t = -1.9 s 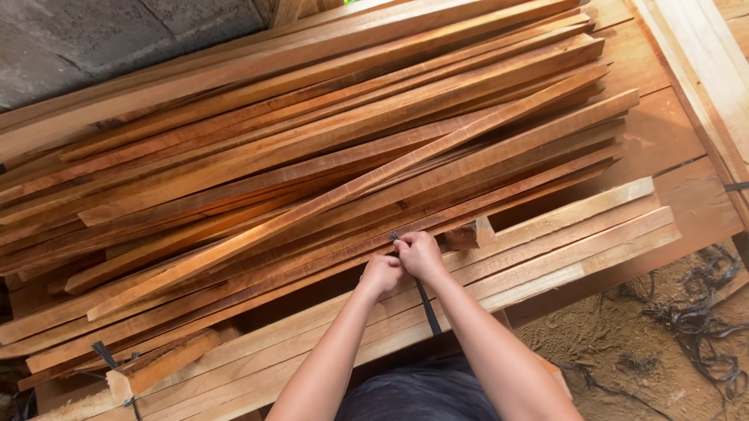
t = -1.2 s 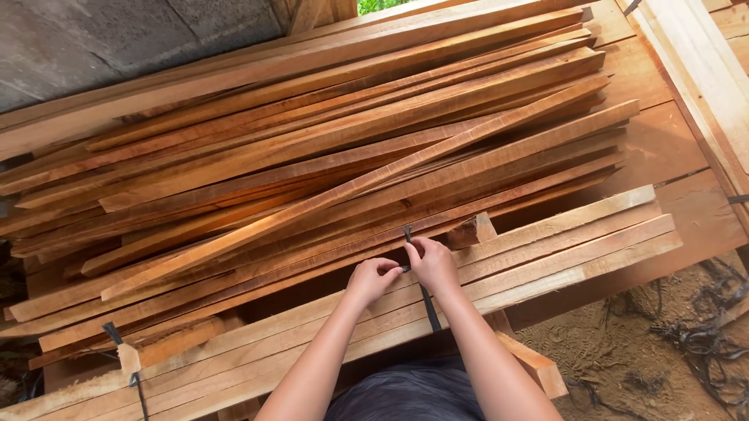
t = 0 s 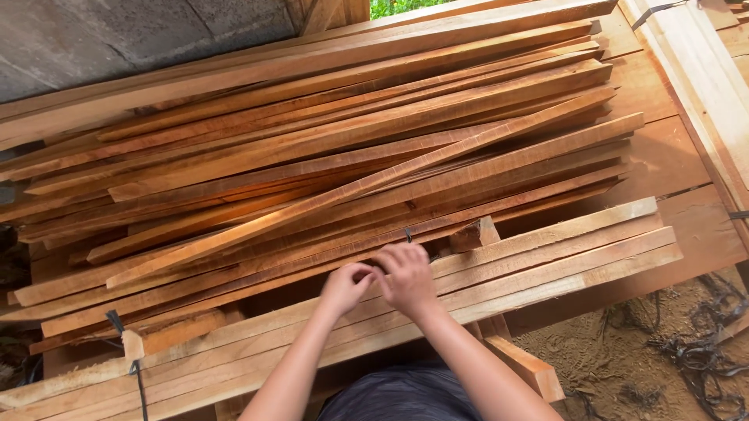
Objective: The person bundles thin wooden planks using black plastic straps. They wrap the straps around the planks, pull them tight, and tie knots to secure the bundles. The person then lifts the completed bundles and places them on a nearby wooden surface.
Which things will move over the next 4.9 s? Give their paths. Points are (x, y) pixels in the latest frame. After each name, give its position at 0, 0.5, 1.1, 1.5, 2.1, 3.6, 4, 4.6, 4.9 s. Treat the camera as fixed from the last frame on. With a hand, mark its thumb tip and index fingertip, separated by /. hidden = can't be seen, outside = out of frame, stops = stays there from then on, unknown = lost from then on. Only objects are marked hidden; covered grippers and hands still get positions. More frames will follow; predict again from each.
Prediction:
strapped bundle of pale wooden planks: (302, 337) (300, 325) (302, 314) (302, 323) (300, 326) (303, 348) (310, 341) stops
left hand: (373, 277)/(373, 272) (326, 324)/(304, 290) (334, 330)/(302, 283) (338, 348)/(301, 305) (327, 364)/(306, 311) (411, 277)/(404, 287) (454, 280)/(444, 289) (458, 284)/(442, 292) (457, 288)/(436, 297)
right hand: (381, 265)/(384, 249) (346, 308)/(370, 271) (356, 323)/(380, 274) (368, 345)/(386, 287) (379, 346)/(390, 287) (388, 362)/(394, 313) (467, 326)/(456, 322) (482, 295)/(447, 286) (474, 299)/(447, 295)

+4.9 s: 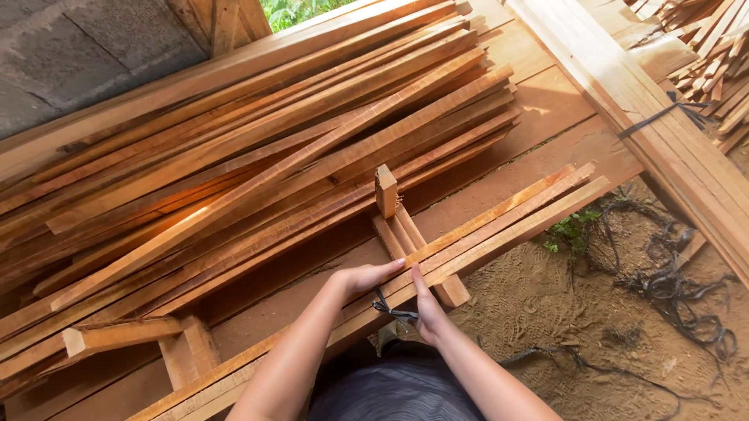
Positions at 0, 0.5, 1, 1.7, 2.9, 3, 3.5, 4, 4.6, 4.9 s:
strapped bundle of pale wooden planks: (281, 355) (243, 375) (244, 374) (204, 411) (236, 419) (242, 417) (244, 398) (240, 375) (265, 371) (265, 360)
left hand: (402, 261)/(393, 279) (305, 341)/(292, 313) (276, 376)/(263, 333) outside outside outside outside (265, 359)/(300, 352) (276, 362)/(303, 351) (273, 352)/(300, 340)
right hand: (418, 267)/(401, 274) (306, 396)/(300, 353) (306, 363)/(304, 324) outside/(170, 390) outside outside (187, 398)/(212, 367) (269, 336)/(300, 321) (288, 330)/(322, 328) (281, 321)/(310, 338)

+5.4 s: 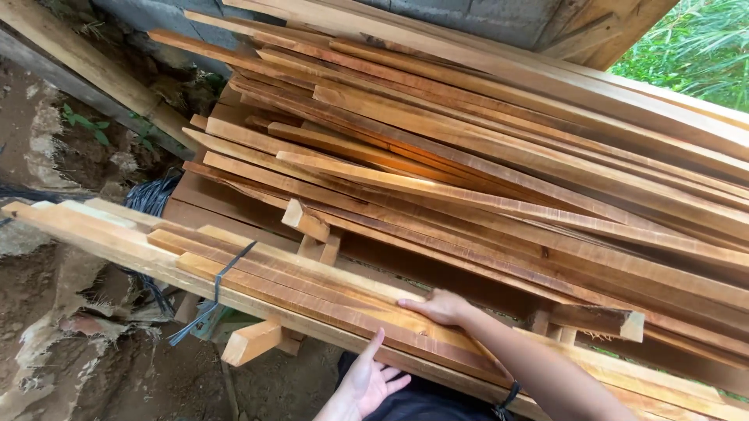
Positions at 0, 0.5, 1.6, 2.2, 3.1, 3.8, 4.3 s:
strapped bundle of pale wooden planks: (363, 316) (357, 304) (384, 314) (376, 309) (372, 301) (357, 303) (334, 310)
left hand: (377, 333)/(391, 343) (376, 330)/(385, 334) (516, 358)/(493, 313) (450, 381)/(464, 300) (416, 359)/(438, 310) (229, 272)/(213, 249) (204, 281)/(226, 278)
right hand: (402, 301)/(423, 314) (390, 307)/(425, 304) (536, 374)/(506, 353) (487, 386)/(487, 387) (434, 293)/(461, 308) (296, 268)/(305, 249) (240, 247)/(266, 245)

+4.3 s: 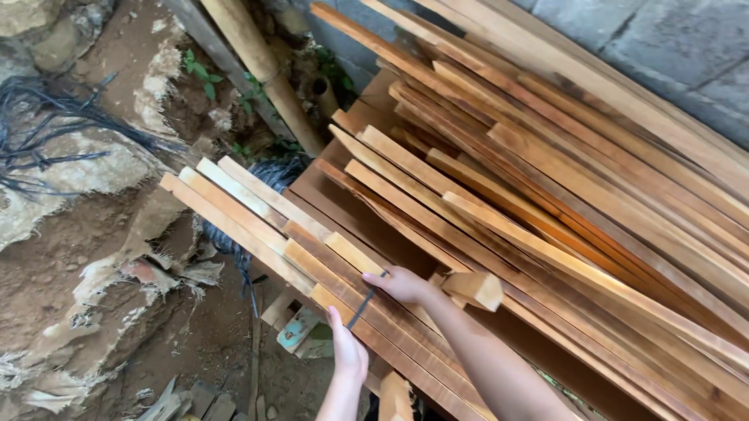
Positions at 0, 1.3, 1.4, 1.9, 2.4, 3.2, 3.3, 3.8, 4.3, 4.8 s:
strapped bundle of pale wooden planks: (456, 380) (452, 384) (453, 381) (477, 377) (487, 376) (506, 386) (511, 391) outside outside (497, 407)
left hand: (329, 310)/(335, 302) (344, 293)/(350, 301) (340, 292)/(350, 296) (345, 343)/(350, 341) outside/(549, 381) outside/(530, 370) outside/(542, 374) outside/(540, 413) outside outside
right hand: (365, 279)/(377, 274) (366, 252)/(375, 260) (366, 251)/(376, 258) (463, 353)/(466, 337) (566, 409)/(584, 397) outside/(591, 416) outside outside outside outside

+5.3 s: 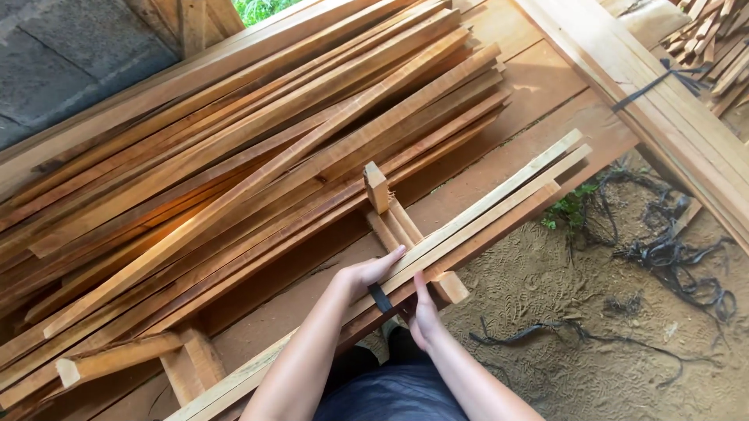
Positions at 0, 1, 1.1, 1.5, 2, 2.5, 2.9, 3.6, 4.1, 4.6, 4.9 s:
strapped bundle of pale wooden planks: (287, 363) (261, 377) (257, 384) (238, 398) (249, 391) (232, 410) (249, 404) (260, 374) (250, 369) (245, 349) (238, 348)
left hand: (403, 250)/(399, 267) (347, 288)/(342, 306) (345, 290)/(342, 308) (285, 327)/(288, 315) outside outside outside (254, 383)/(281, 377) (254, 379)/(282, 372) (238, 363)/(267, 348) (238, 355)/(267, 342)
right hand: (419, 277)/(405, 279) (378, 295)/(358, 303) (378, 298)/(355, 312) (302, 374)/(305, 380) outside/(125, 420) outside outside (261, 346)/(298, 337) (239, 345)/(286, 336) (217, 339)/(255, 303) (215, 318)/(225, 304)

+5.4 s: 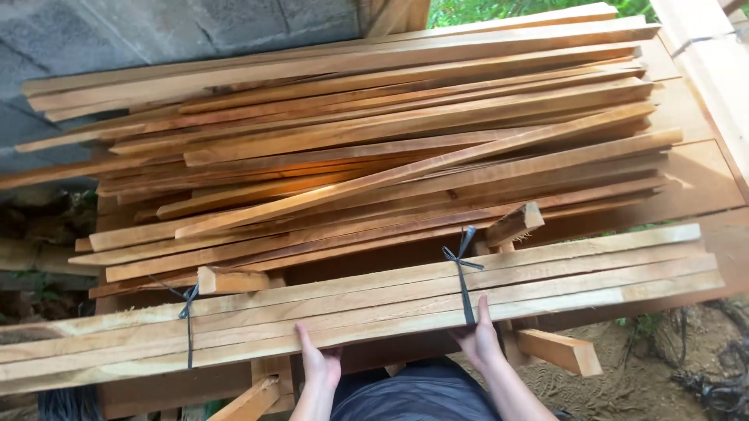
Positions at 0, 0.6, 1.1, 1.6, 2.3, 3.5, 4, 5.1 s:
left hand: (297, 326)/(308, 325) (287, 322)/(298, 320) (398, 328)/(389, 318) (466, 272)/(438, 272) (449, 295)/(427, 253) (361, 344)/(359, 293) (139, 367)/(111, 365) (167, 358)/(195, 345)
right hand: (487, 298)/(469, 299) (478, 286)/(461, 284) (475, 286)/(456, 287) (473, 293)/(453, 294) (439, 320)/(434, 329) (359, 323)/(362, 279) (187, 352)/(187, 317) (140, 342)/(183, 318)

